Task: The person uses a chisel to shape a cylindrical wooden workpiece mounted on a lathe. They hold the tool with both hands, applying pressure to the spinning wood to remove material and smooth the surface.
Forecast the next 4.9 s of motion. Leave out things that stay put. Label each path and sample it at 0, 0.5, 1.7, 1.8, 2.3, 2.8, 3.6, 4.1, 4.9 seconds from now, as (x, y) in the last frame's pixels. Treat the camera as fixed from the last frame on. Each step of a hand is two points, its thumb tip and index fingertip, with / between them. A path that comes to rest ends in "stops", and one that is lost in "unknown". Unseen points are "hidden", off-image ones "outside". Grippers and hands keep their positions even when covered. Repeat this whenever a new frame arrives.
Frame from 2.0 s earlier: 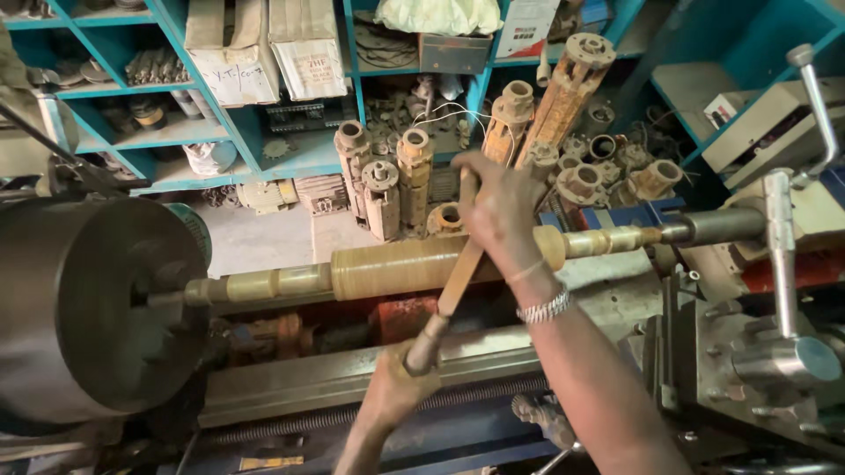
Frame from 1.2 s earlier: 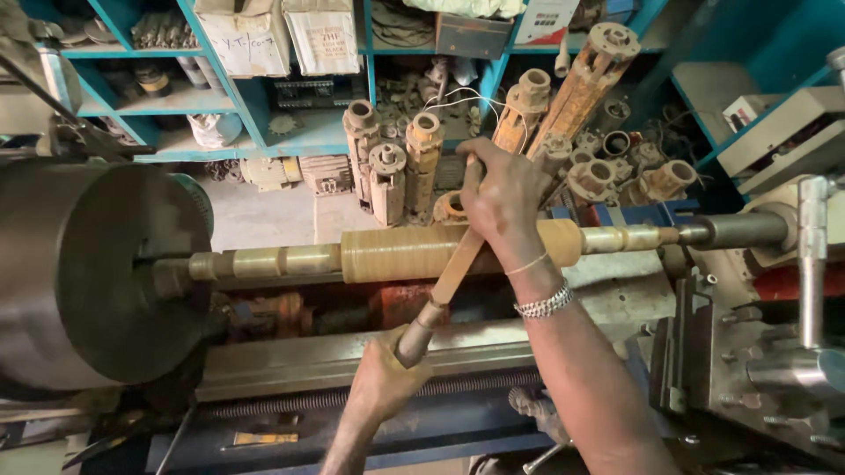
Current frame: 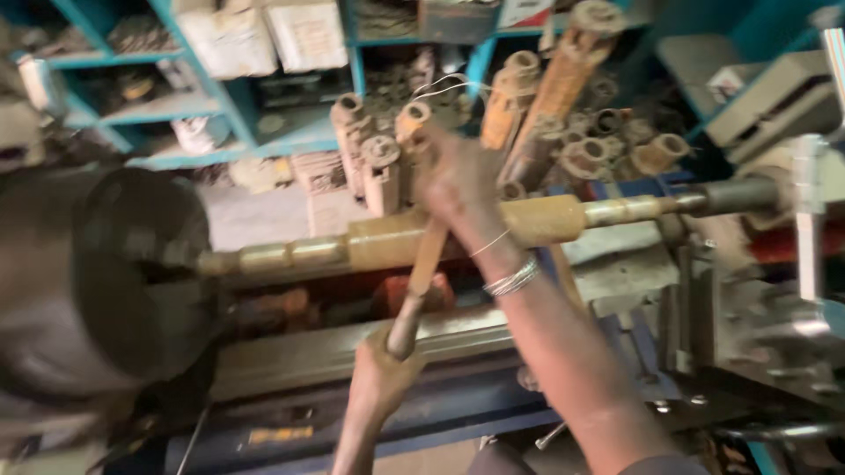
flat metal file with handle: (426, 256) (438, 254) (422, 259) (417, 258) (410, 265) (394, 296) (517, 432) (496, 294) (492, 268)
left hand: (418, 356)/(405, 342) (409, 355)/(404, 343) (408, 359)/(402, 351) (406, 360)/(396, 353) (410, 358)/(403, 350) (412, 382)/(405, 380) outside/(525, 474) (479, 185)/(474, 152) (478, 167)/(474, 115)
right hand: (422, 146)/(416, 136) (445, 152)/(431, 145) (413, 163)/(402, 155) (408, 162)/(398, 154) (387, 158)/(381, 150) (351, 206)/(363, 156) outside/(522, 442) (537, 366)/(527, 323) (530, 337)/(511, 308)

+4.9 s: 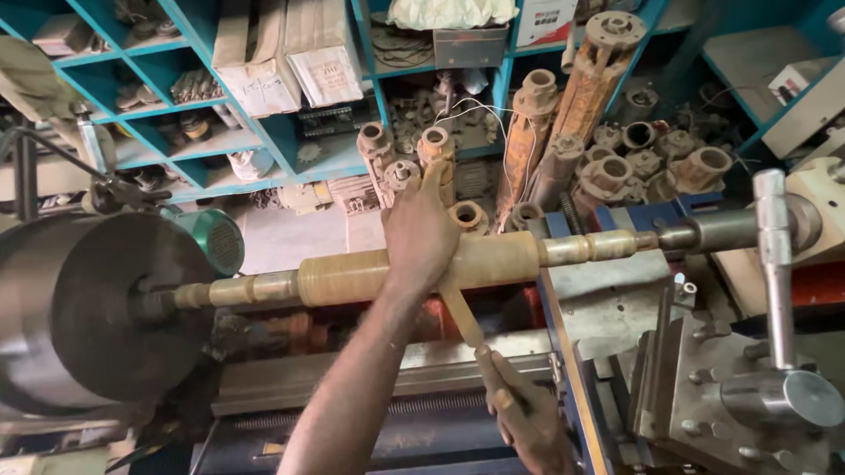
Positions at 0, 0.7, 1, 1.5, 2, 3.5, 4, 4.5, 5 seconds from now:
left hand: (438, 207)/(434, 155) (450, 201)/(410, 131) (440, 205)/(415, 138) (455, 183)/(422, 147) (436, 196)/(431, 159) (441, 210)/(443, 157) (436, 208)/(453, 168) (439, 207)/(453, 167) (435, 211)/(446, 153)
right hand: (500, 380)/(490, 346) (507, 382)/(500, 343) (513, 378)/(504, 336) (504, 383)/(505, 333) (498, 386)/(501, 336) (502, 392)/(508, 338) (494, 396)/(502, 339) (490, 388)/(499, 333) (493, 395)/(503, 333)

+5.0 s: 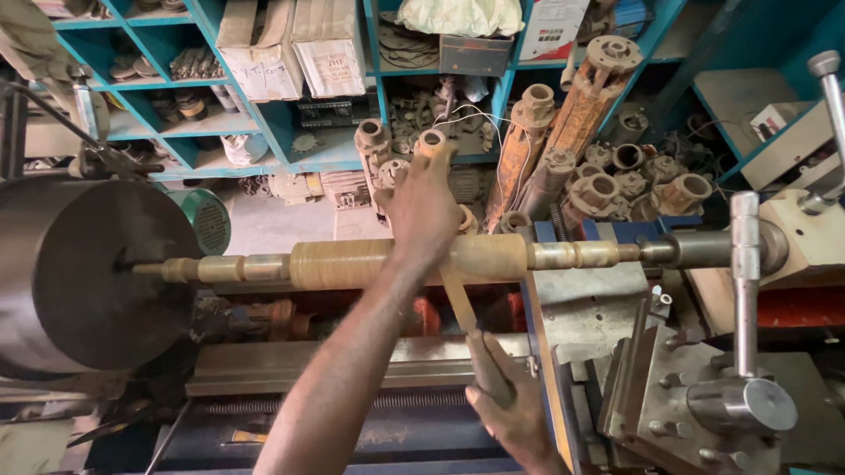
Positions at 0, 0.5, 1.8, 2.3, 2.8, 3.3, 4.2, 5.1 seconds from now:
left hand: (432, 201)/(448, 146) (436, 186)/(439, 145) (433, 192)/(437, 151) (443, 191)/(438, 146) (442, 196)/(441, 156) (448, 193)/(441, 156) (445, 186)/(448, 153) (449, 194)/(444, 136)
right hand: (473, 383)/(487, 325) (472, 386)/(484, 329) (477, 378)/(489, 328) (482, 376)/(493, 326) (482, 378)/(495, 327) (485, 381)/(494, 329) (482, 380)/(494, 328) (492, 360)/(492, 325)

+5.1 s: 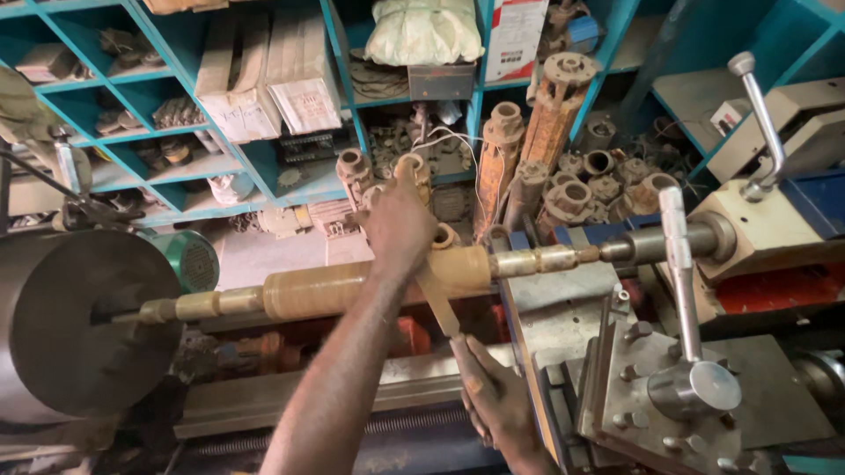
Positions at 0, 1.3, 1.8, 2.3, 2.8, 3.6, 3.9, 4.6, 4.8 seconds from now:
flat metal file with handle: (438, 302) (431, 296) (431, 297) (433, 297) (422, 296) (420, 304) (422, 304) (426, 297) (431, 304)
left hand: (409, 216)/(400, 162) (407, 209)/(414, 172) (413, 199)/(421, 166) (410, 196)/(415, 158) (399, 204)/(405, 169) (401, 214)/(404, 182) (399, 212)/(404, 172) (408, 202)/(418, 184) (418, 220)/(420, 194)

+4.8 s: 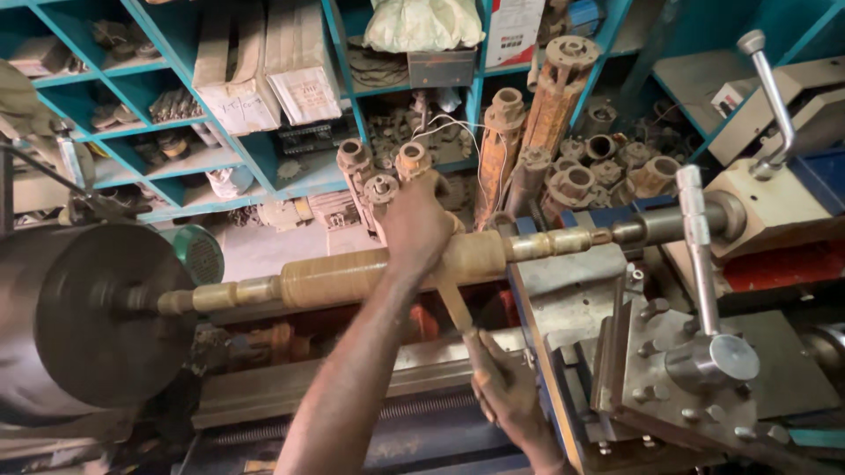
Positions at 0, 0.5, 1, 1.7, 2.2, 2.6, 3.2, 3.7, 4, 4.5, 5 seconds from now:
flat metal file with handle: (452, 297) (452, 291) (442, 289) (448, 288) (451, 282) (456, 286) (450, 291) (443, 293) (441, 285) (436, 283) (437, 291)
left hand: (438, 213)/(440, 187) (434, 202)/(441, 191) (426, 195)/(433, 178) (424, 196)/(429, 171) (425, 198)/(425, 166) (432, 200)/(421, 155) (435, 198)/(424, 162) (424, 205)/(426, 171) (431, 193)/(426, 171) (419, 177)/(417, 160) (429, 193)/(415, 162)
right hand: (472, 362)/(466, 327) (475, 364)/(478, 325) (470, 364)/(472, 323) (475, 365)/(478, 319) (468, 369)/(482, 317) (469, 378)/(481, 320) (469, 389)/(480, 330) (468, 386)/(475, 328) (466, 380)/(472, 320) (462, 384)/(465, 321) (462, 389)/(462, 326)

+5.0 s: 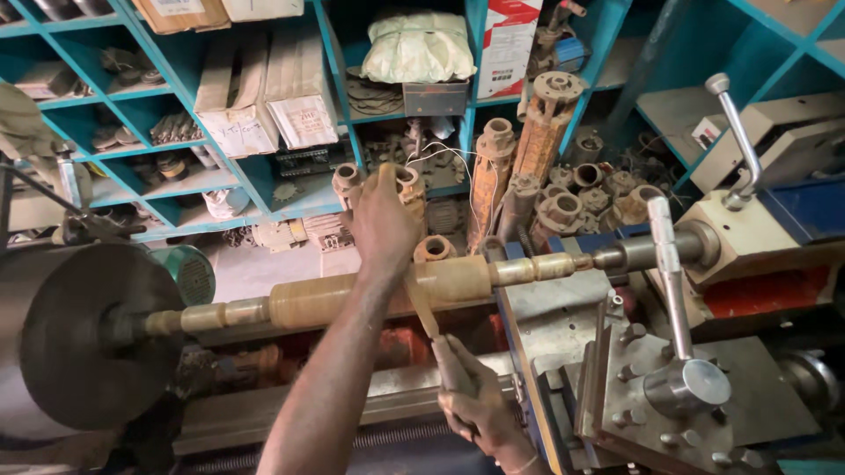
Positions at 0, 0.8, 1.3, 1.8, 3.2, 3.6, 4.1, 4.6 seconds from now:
flat metal file with handle: (421, 305) (423, 299) (429, 297) (431, 301) (423, 293) (422, 290) (415, 288) (410, 291)
left hand: (413, 209)/(400, 180) (411, 207)/(403, 175) (402, 207)/(404, 166) (407, 207)/(412, 171) (416, 201)/(396, 165) (423, 198)/(396, 164) (386, 201)/(380, 160) (382, 198)/(375, 177)
right hand: (446, 403)/(446, 340) (447, 395)/(445, 334) (453, 395)/(454, 334) (454, 395)/(453, 332) (443, 369)/(454, 315) (441, 372)/(450, 318) (437, 388)/(444, 330) (446, 377)/(443, 323)

